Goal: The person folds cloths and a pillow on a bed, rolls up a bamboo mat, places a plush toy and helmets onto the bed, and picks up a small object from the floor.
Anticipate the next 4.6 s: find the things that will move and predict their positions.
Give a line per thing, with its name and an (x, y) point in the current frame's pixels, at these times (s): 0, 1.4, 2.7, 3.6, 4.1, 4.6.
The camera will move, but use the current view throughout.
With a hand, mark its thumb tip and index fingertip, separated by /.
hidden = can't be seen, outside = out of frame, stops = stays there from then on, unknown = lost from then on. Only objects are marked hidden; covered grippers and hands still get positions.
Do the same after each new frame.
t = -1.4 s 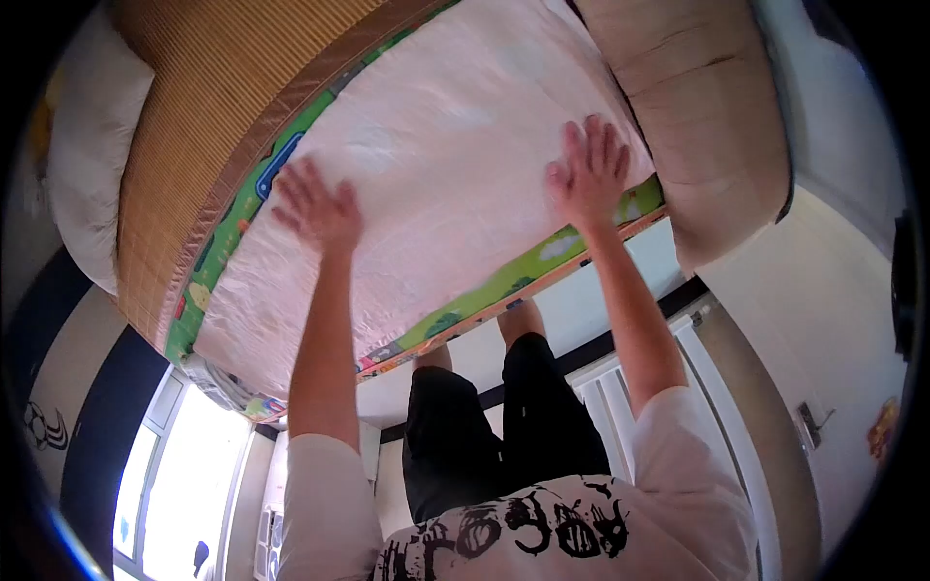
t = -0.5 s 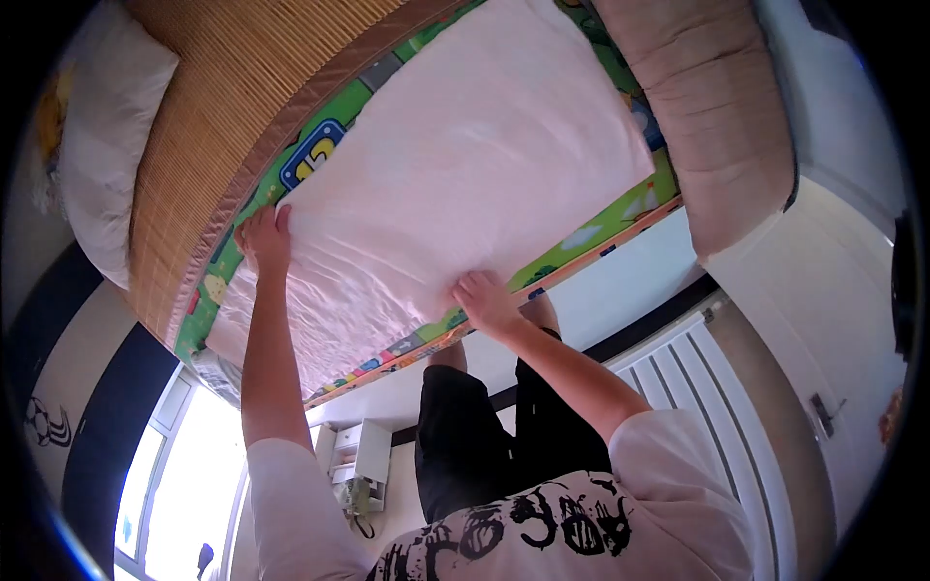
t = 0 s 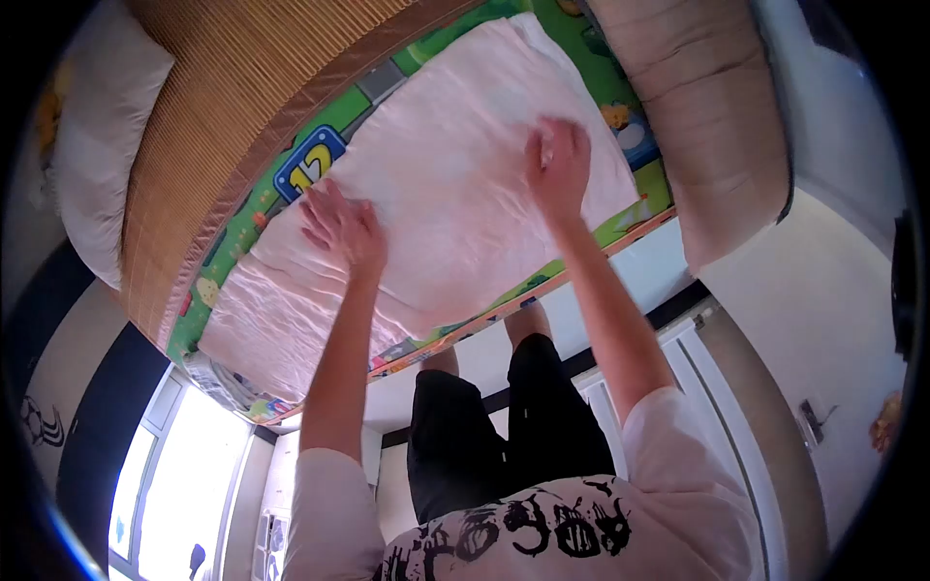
pale pink cloth: (414, 218) (426, 206) (490, 195) (365, 270) (370, 263) (470, 201)
left hand: (364, 201)/(327, 179) (383, 199)/(344, 177) (534, 51)/(531, 28) (302, 213)/(309, 212) (389, 139)/(368, 119) (541, 57)/(525, 40)
right hand: (533, 136)/(540, 121) (583, 90)/(593, 82) (619, 212)/(626, 204) (430, 335)/(429, 322) (478, 259)/(499, 241) (588, 203)/(600, 204)

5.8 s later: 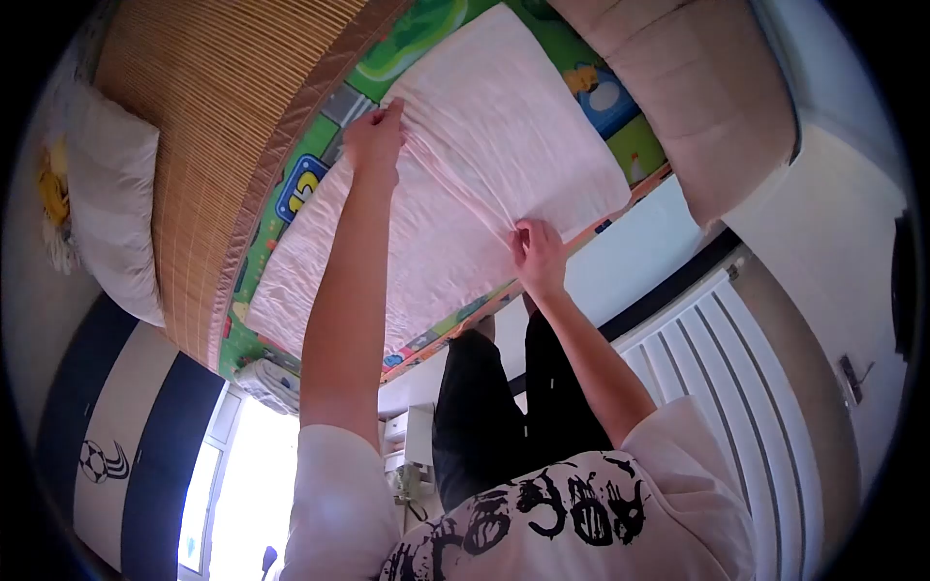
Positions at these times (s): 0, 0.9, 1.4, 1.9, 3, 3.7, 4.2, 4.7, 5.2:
left hand: (402, 101)/(402, 119) (396, 120)/(391, 131) (400, 113)/(381, 108) (382, 110)/(383, 112) (382, 134)/(391, 129) (384, 134)/(397, 129) (485, 185)/(475, 176) (490, 181)/(473, 156) (416, 134)/(428, 125)
right hand: (517, 232)/(522, 227) (498, 253)/(506, 248) (544, 238)/(548, 241) (517, 251)/(522, 249) (581, 221)/(605, 221) (569, 241)/(582, 239) (523, 264)/(514, 270) (559, 233)/(528, 210) (575, 237)/(562, 224)

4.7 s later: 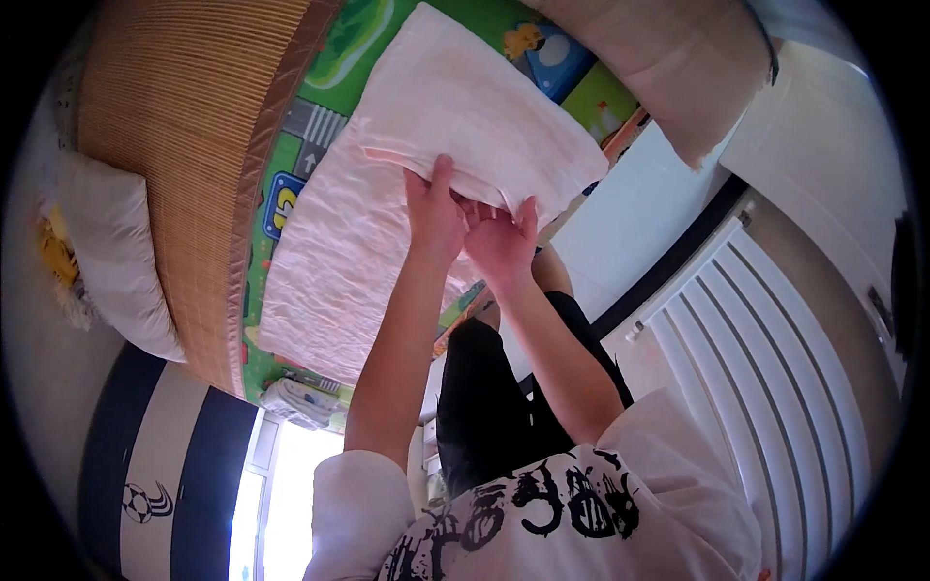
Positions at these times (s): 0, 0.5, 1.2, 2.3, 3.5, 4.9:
pale pink cloth: (411, 196) (422, 199) (420, 215) stops
left hand: (447, 159)/(429, 139) (367, 131)/(382, 120) (327, 151)/(336, 145) (439, 20)/(422, 5) (409, 149)/(360, 133) (353, 240)/(311, 231)
right hand: (533, 199)/(498, 181) (556, 202)/(542, 192) (523, 243)/(526, 235) (592, 163)/(605, 152) (393, 89)/(373, 53) (473, 256)/(454, 231)

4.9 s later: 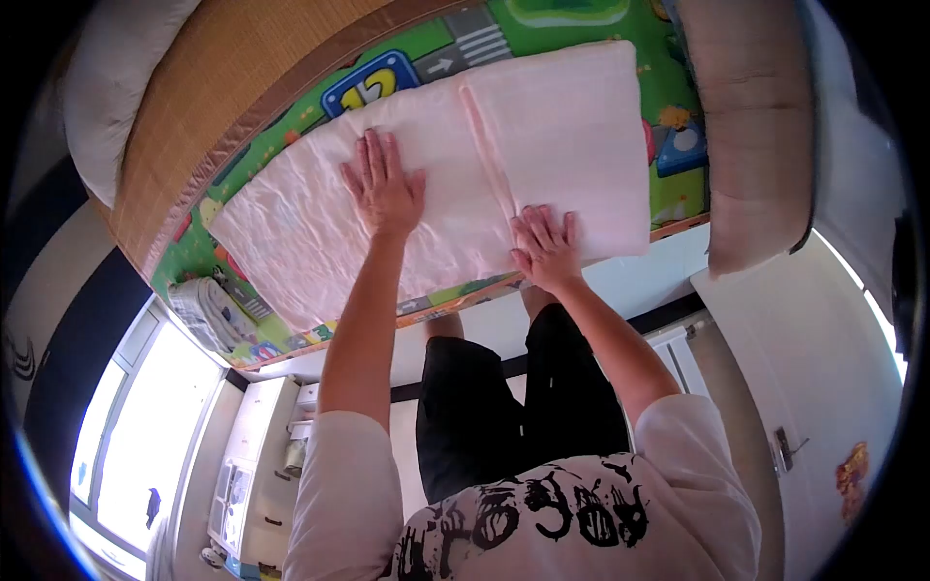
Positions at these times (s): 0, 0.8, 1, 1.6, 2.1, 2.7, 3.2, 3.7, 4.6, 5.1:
pale pink cloth: (443, 182) (443, 182) (443, 182) (421, 191) (395, 209) (402, 212) (451, 191) (443, 191) (458, 189) (461, 188)
left hand: (418, 169)/(385, 131) (241, 244)/(219, 233) (238, 262)/(213, 261) (292, 310)/(277, 313) (286, 318)/(288, 324) (355, 336)/(342, 338) (457, 287)/(446, 280) (370, 212)/(348, 181) (305, 158)/(276, 150) (296, 156)/(290, 161)
right hand: (515, 251)/(514, 220) (498, 204)/(511, 167) (463, 210)/(477, 173) (228, 240)/(198, 231) (231, 233)/(221, 230) (264, 177)/(249, 187) (398, 113)/(383, 116) (380, 221)/(365, 185) (390, 313)/(396, 316) (368, 311)/(371, 311)

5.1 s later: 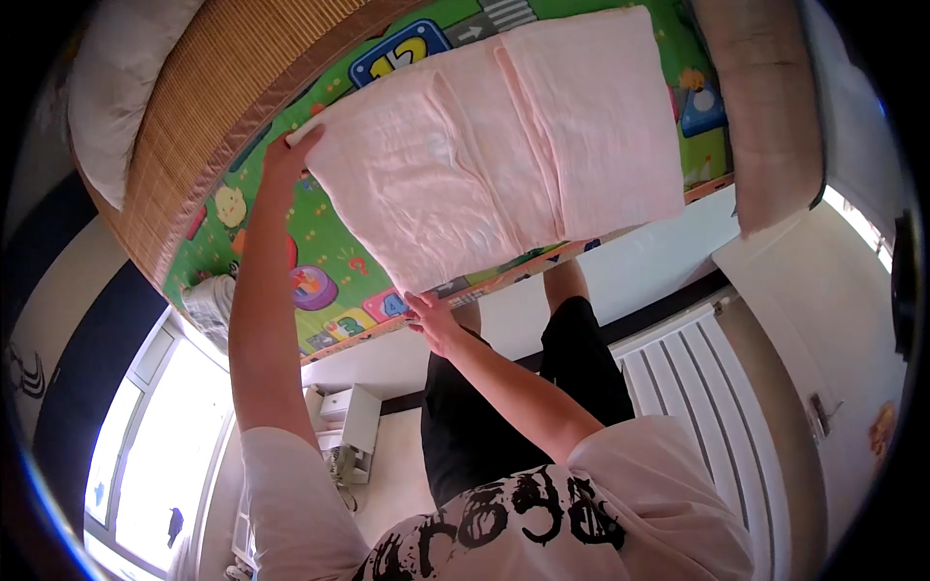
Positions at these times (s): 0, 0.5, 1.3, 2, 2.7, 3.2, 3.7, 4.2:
pale pink cloth: (497, 153) (509, 147) (619, 126) (661, 124) (653, 114) (623, 62) (602, 65) (602, 65)
left hand: (323, 127)/(315, 137) (308, 107)/(311, 101) (622, 24)/(594, 17) (658, 8)/outside outside outside (478, 19)/(461, 34) (509, 22)/(473, 12)
right hand: (403, 294)/(404, 296) (476, 319)/(456, 317) (672, 222)/(666, 225) (685, 216)/(685, 214) (689, 182)/(690, 184) (711, 76)/(714, 80) (667, 154)/(654, 162) (685, 156)/(675, 159)

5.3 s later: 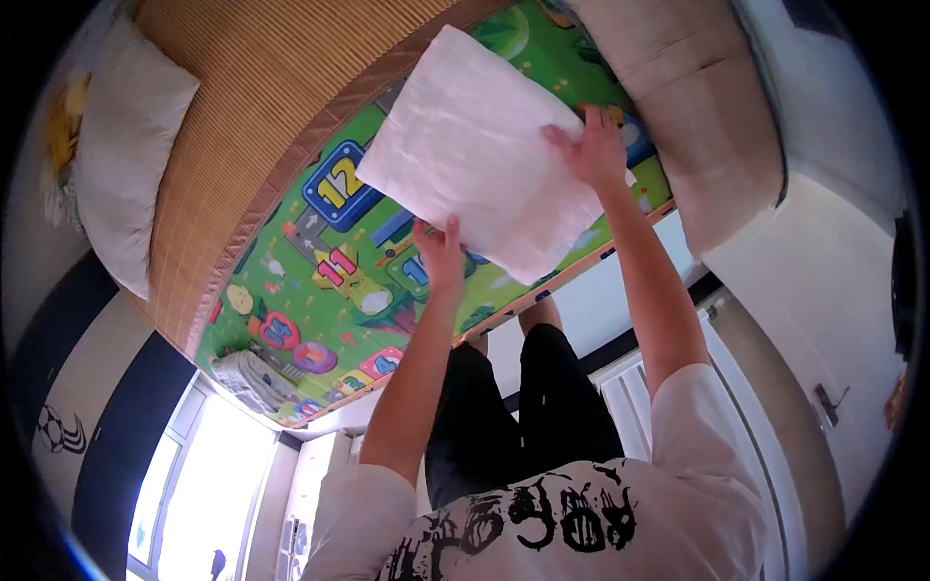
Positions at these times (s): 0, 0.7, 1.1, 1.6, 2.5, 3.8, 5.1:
folded white cloth with blue-gray dots: (254, 381) (254, 381) (254, 381) (254, 381) (247, 379) (499, 170) (486, 154)
left hand: (451, 213)/(428, 213) (374, 295)/(360, 291) (373, 355)/(330, 365) (358, 359)/(337, 358) (256, 395)/(262, 384) (487, 212)/(471, 199) (486, 205)/(464, 194)
right hand: (547, 127)/(582, 107) (505, 197)/(520, 165) (366, 331)/(342, 312) (310, 380)/(293, 362) (249, 393)/(255, 373) (541, 139)/(533, 98) (528, 134)/(547, 93)

